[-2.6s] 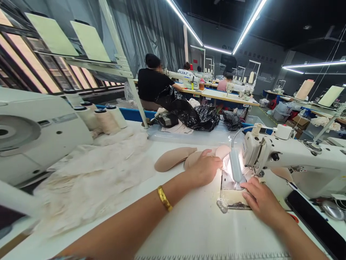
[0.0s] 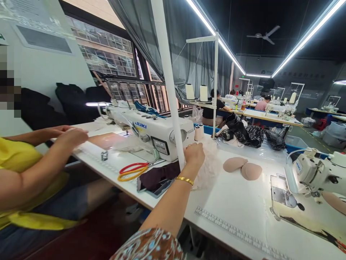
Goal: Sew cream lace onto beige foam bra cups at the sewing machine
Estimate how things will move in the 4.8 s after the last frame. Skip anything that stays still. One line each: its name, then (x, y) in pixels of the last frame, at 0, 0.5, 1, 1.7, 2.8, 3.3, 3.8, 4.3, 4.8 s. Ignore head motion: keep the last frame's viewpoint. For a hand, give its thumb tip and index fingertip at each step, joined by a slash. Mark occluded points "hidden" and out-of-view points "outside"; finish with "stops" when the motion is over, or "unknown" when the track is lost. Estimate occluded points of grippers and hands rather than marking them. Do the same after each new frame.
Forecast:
cream lace piece: (196, 147) (268, 228) (264, 215) (263, 212) (253, 228) (256, 223) (255, 210) (255, 211) (261, 218)
cream lace piece: hidden hidden (275, 237) (236, 172) stops
beige foam bra cup: (251, 171) (251, 171) (251, 171) (251, 171) (251, 171) (251, 171) (254, 169) (258, 168) (268, 214)
red thread snips: outside outside (331, 231) (331, 234) outside stops
left hand: (207, 148)/(205, 148) (281, 238)/(282, 244) (274, 225)/(277, 212) unknown

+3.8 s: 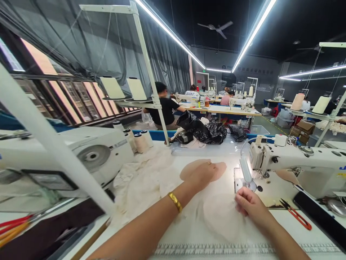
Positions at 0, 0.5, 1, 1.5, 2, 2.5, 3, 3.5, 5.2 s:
cream lace piece: (223, 214) (224, 214) (229, 220) (234, 189) (241, 205) (243, 201) (246, 197) (248, 197) (237, 173)
beige foam bra cup: (217, 170) (218, 170) (228, 219) (233, 189) (241, 206) (244, 198) (248, 194) (248, 194) (238, 172)
left hand: (214, 174)/(216, 178) (215, 168)/(217, 169) (223, 206)/(220, 204) (225, 189)/(222, 192) (230, 209)/(235, 209) (240, 203)/(235, 208) (242, 202)/(240, 209) (245, 202)/(242, 209) unknown
right hand: (235, 194)/(239, 203) (235, 194)/(236, 201) (237, 200)/(237, 204) (247, 197)/(243, 187) (252, 197)/(249, 204) (252, 200)/(252, 209) (254, 198)/(255, 206) (254, 198)/(254, 207) (255, 196)/(250, 195)

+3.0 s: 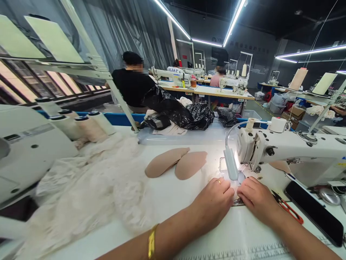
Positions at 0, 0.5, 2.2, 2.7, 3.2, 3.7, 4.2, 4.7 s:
cream lace piece: (234, 188) (235, 188) (224, 163) (227, 196) (202, 216) (206, 234) (219, 237) (215, 227)
beige foam bra cup: (234, 189) (235, 189) (225, 163) (224, 201) outside outside outside (213, 250)
right hand: (242, 191)/(242, 199) (241, 192)/(241, 200) (243, 188)/(237, 187) (230, 192)/(230, 180) (224, 224)/(223, 207) (236, 211)/(233, 190) (242, 214)/(245, 185) (235, 230)/(239, 191)

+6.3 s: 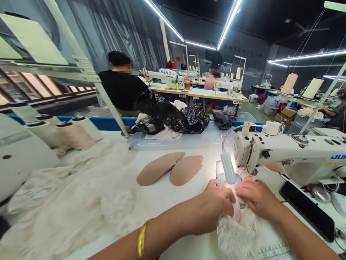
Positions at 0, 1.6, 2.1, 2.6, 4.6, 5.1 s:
cream lace piece: (237, 227) (233, 209) (233, 199) (234, 193) (233, 184) (234, 184)
beige foam bra cup: (234, 206) (233, 193) (232, 188) (231, 187) stops

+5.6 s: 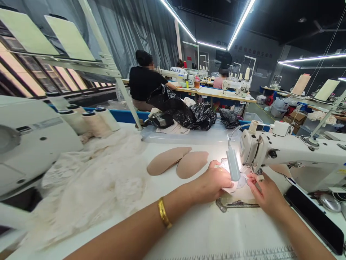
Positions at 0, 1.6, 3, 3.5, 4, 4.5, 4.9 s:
cream lace piece: (237, 181) (228, 163) (223, 161) stops
cream lace piece: (131, 191) (131, 191) (190, 256) (198, 248) (200, 222) (199, 223) (196, 233)
beige foam bra cup: (236, 182) (228, 161) (225, 163) stops
beige foam bra cup: (168, 160) (168, 160) (168, 160) (168, 160) (174, 160) (186, 172) (196, 227)
right hand: (252, 182)/(247, 180) (247, 186)/(240, 184) (206, 221)/(210, 225) (214, 212)/(215, 216) (218, 197)/(221, 205) (217, 193)/(217, 202) (214, 206)/(218, 209)

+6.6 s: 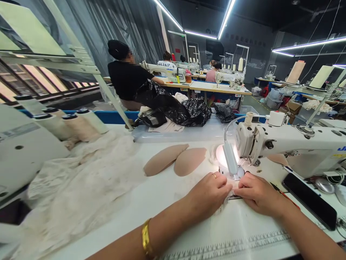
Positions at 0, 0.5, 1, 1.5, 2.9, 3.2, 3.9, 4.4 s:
cream lace piece: (230, 191) (228, 188) (210, 169) (213, 168) hidden hidden (224, 221) (224, 220)
beige foam bra cup: (232, 188) (233, 186) (234, 180) (233, 177) hidden hidden (227, 249) (227, 247)
left hand: (223, 189)/(223, 196) (227, 186)/(228, 193) (231, 177)/(228, 183) (231, 174)/(229, 178) unknown
right hand: (244, 191)/(235, 198) (242, 187)/(235, 190) (243, 181)/(237, 183) (243, 183)/(236, 184) unknown

